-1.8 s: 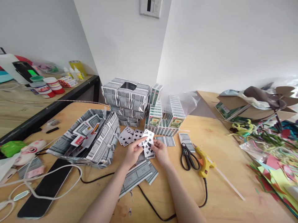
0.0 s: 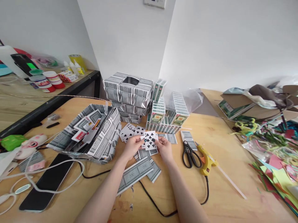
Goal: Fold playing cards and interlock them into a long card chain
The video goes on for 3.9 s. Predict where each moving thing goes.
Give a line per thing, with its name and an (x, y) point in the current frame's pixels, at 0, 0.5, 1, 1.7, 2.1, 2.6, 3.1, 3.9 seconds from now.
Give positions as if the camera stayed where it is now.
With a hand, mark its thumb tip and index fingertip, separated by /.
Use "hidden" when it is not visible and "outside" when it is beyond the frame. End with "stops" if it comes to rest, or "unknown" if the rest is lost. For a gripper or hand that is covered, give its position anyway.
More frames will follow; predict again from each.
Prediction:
left hand: (147, 140)/(147, 138) (144, 140)/(146, 137) (144, 140)/(145, 137) (144, 141)/(146, 137) (143, 140)/(145, 137) (146, 142)/(148, 138) (147, 142)/(147, 138) (145, 139)/(144, 144)
right hand: (155, 140)/(155, 139) (154, 140)/(154, 141) (154, 140)/(153, 142) (152, 142)/(152, 144) (153, 142)/(153, 145) (152, 143)/(154, 146) (152, 143)/(155, 147) (149, 145)/(150, 145)

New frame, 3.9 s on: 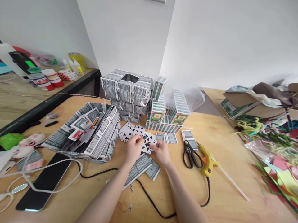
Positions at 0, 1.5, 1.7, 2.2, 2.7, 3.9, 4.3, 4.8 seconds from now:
overlapping pair of black-suit playing cards (eight of clubs on top): (149, 142) (147, 136) (149, 136) (154, 137) (152, 138) stops
left hand: (144, 138)/(143, 143) (142, 139)/(142, 142) (142, 139)/(144, 138) (149, 145)/(150, 148) (145, 142)/(147, 146) (145, 142)/(146, 144) (149, 144)/(149, 150) (148, 143)/(148, 147)
right hand: (149, 144)/(150, 145) (154, 140)/(151, 138) (154, 139)/(151, 137) (158, 141)/(157, 139) (156, 140)/(154, 136) (155, 141)/(151, 139) (157, 141)/(155, 139) (157, 140)/(153, 139)

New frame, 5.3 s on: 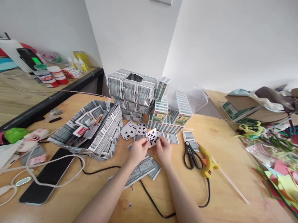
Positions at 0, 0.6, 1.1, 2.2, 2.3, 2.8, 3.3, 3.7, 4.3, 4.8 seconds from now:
overlapping pair of black-suit playing cards (eight of clubs on top): (153, 138) (153, 140) (153, 140) (152, 142) (152, 142) (152, 143) (151, 144) (151, 146) stops
left hand: (150, 142)/(148, 148) (152, 144)/(152, 148) (152, 143)/(151, 147) (146, 141)/(148, 131) (146, 141)/(148, 132) (146, 141)/(148, 132) (147, 140)/(150, 136) (147, 141)/(149, 138) (146, 141)/(149, 140) (146, 142)/(150, 142)

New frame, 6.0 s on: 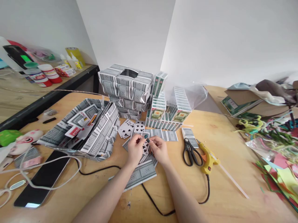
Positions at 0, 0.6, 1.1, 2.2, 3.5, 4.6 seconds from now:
overlapping pair of black-suit playing cards (eight of clubs on top): (145, 146) (147, 137) (149, 138) (145, 140) (145, 145) (145, 144)
left hand: (145, 137)/(144, 142) (150, 138)/(147, 135) (148, 138)/(147, 138) (141, 137)/(144, 132) (144, 137)/(144, 139) (145, 137)/(146, 138)
right hand: (149, 140)/(149, 142) (156, 136)/(155, 138) (155, 137)/(155, 133) (149, 139)/(148, 137) (150, 142)/(149, 141) (149, 141)/(149, 145)

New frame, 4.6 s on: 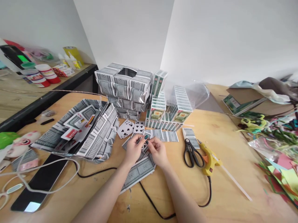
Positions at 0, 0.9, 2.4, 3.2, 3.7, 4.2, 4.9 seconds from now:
overlapping pair of black-suit playing cards (eight of clubs on top): (144, 146) (147, 146) (144, 148) (145, 144) (145, 140) (148, 140) (148, 139)
left hand: (145, 139)/(146, 139) (146, 141)/(149, 140) (144, 138)/(146, 141) (144, 139)/(145, 139) (140, 135)/(144, 136) (143, 139)/(143, 142) (144, 140)/(148, 138)
right hand: (148, 143)/(149, 146) (149, 143)/(147, 146) (148, 147)/(144, 142) (149, 142)/(147, 141) (146, 143)/(149, 141) (148, 140)/(151, 141) (153, 140)/(151, 133)

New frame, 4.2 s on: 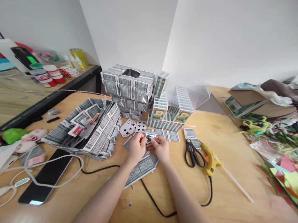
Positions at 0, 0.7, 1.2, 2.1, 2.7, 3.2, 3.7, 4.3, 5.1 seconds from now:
left hand: (145, 138)/(145, 141) (146, 139)/(150, 137) (147, 140)/(149, 139) (148, 143)/(151, 137) (149, 142)/(150, 132) (147, 140)/(151, 133) (146, 140)/(150, 134) (144, 139)/(149, 135) (149, 140)/(150, 137)
right hand: (150, 139)/(152, 140) (155, 139)/(153, 132) (153, 142)/(150, 137) (158, 139)/(155, 138) (161, 137)/(159, 137) (154, 138)/(153, 138) (154, 140)/(151, 136) (153, 142)/(150, 138) (157, 139)/(153, 138)

